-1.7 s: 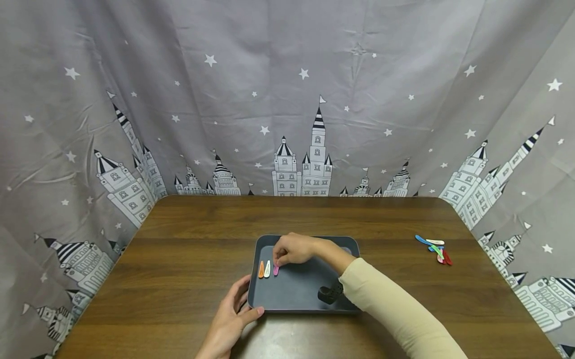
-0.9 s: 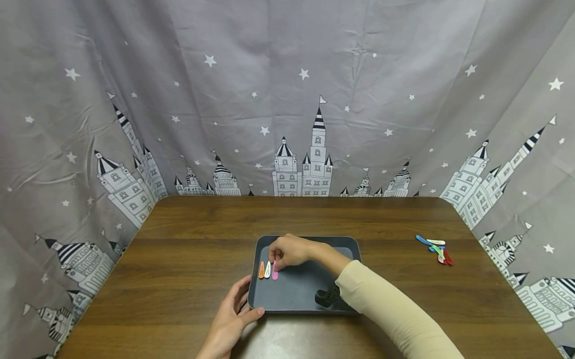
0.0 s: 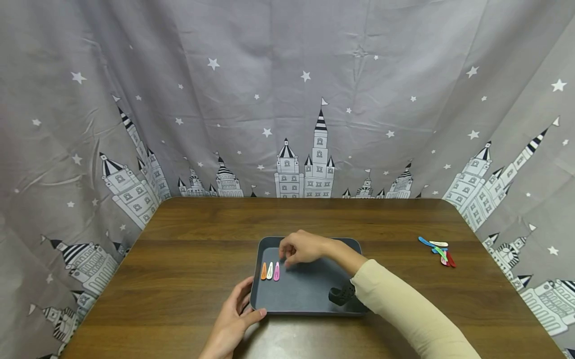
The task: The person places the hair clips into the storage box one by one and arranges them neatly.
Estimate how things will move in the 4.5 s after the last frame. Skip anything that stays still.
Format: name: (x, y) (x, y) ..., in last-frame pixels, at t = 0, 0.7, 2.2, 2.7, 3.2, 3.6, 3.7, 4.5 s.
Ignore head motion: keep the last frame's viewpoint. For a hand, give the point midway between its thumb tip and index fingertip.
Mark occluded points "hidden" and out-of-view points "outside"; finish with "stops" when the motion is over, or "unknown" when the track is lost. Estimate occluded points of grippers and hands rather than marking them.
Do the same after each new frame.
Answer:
right hand: (273, 262) (297, 252) (361, 234) (384, 233) (403, 238) (421, 245) (424, 248) (430, 250)

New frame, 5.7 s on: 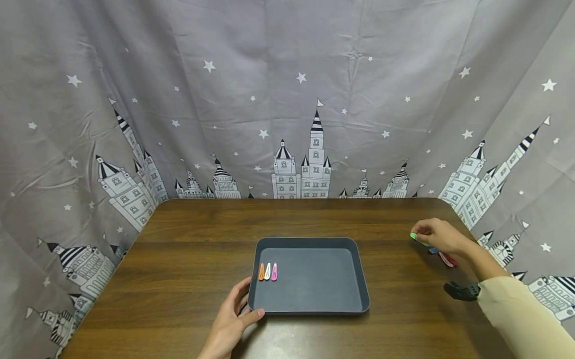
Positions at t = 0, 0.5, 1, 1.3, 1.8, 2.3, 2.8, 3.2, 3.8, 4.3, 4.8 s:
green hair clip: (414, 236) (400, 233) (379, 233) (366, 232) (343, 235) (324, 239) (302, 250) (290, 260) (283, 269) stops
right hand: (401, 236) (387, 234) (367, 234) (355, 234) (333, 237) (315, 240) (289, 252) (278, 262) (270, 270) stops

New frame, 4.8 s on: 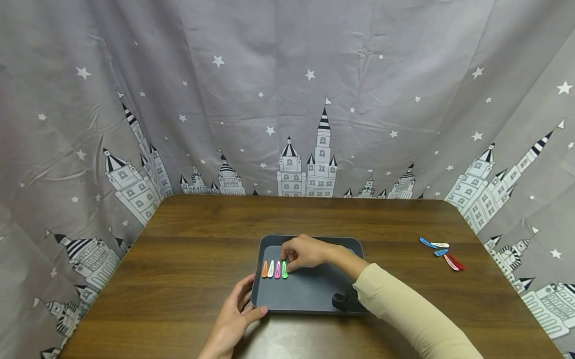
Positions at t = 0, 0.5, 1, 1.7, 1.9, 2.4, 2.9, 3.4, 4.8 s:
pale pink hair clip: (451, 263) (451, 263) (451, 263) (451, 263) (451, 263) (451, 263) (451, 263) (451, 263) (433, 250)
right hand: (274, 266) (285, 257) (301, 249) (337, 238) (347, 236) (371, 231) (404, 235) (432, 255) (414, 244)

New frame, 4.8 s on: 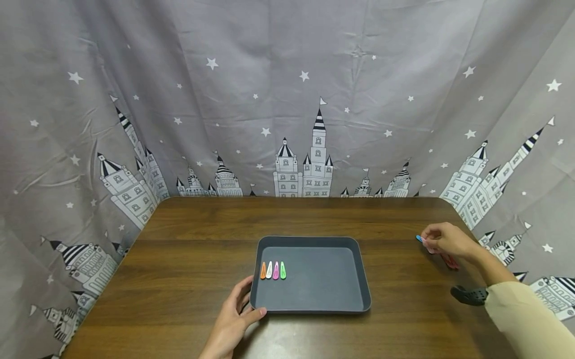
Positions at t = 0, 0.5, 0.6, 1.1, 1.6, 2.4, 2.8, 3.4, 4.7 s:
pale pink hair clip: (429, 247) (408, 245) (401, 245) (382, 245) (364, 249) (324, 250) (301, 257) (291, 269) (290, 269)
right hand: (411, 242) (392, 240) (386, 241) (368, 241) (348, 243) (309, 246) (285, 252) (279, 264) (279, 264)

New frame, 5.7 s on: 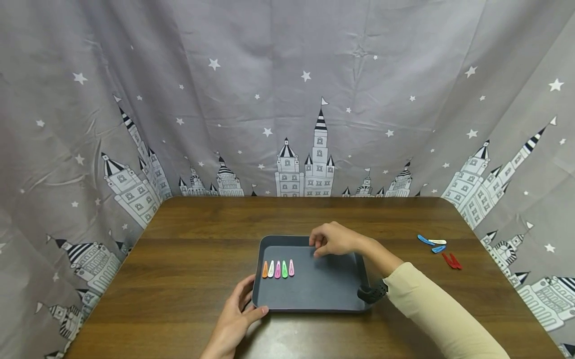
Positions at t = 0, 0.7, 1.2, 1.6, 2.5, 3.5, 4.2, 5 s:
red hair clip: (456, 261) (456, 261) (456, 261) (456, 261) (456, 261) hidden (450, 249) (423, 245)
right hand: (303, 250) (335, 239) (357, 230) (372, 227) (431, 241) unknown

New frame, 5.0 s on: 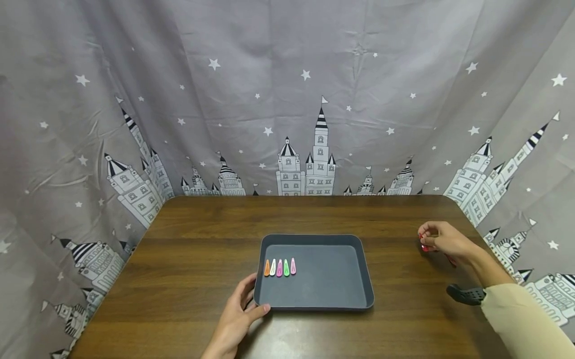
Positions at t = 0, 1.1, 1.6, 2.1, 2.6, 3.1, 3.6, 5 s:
red hair clip: (424, 243) (357, 241) (337, 245) (310, 251) (302, 263) stops
right hand: (406, 239) (344, 234) (323, 238) (298, 246) (289, 257) (287, 261) (288, 260) (318, 242)

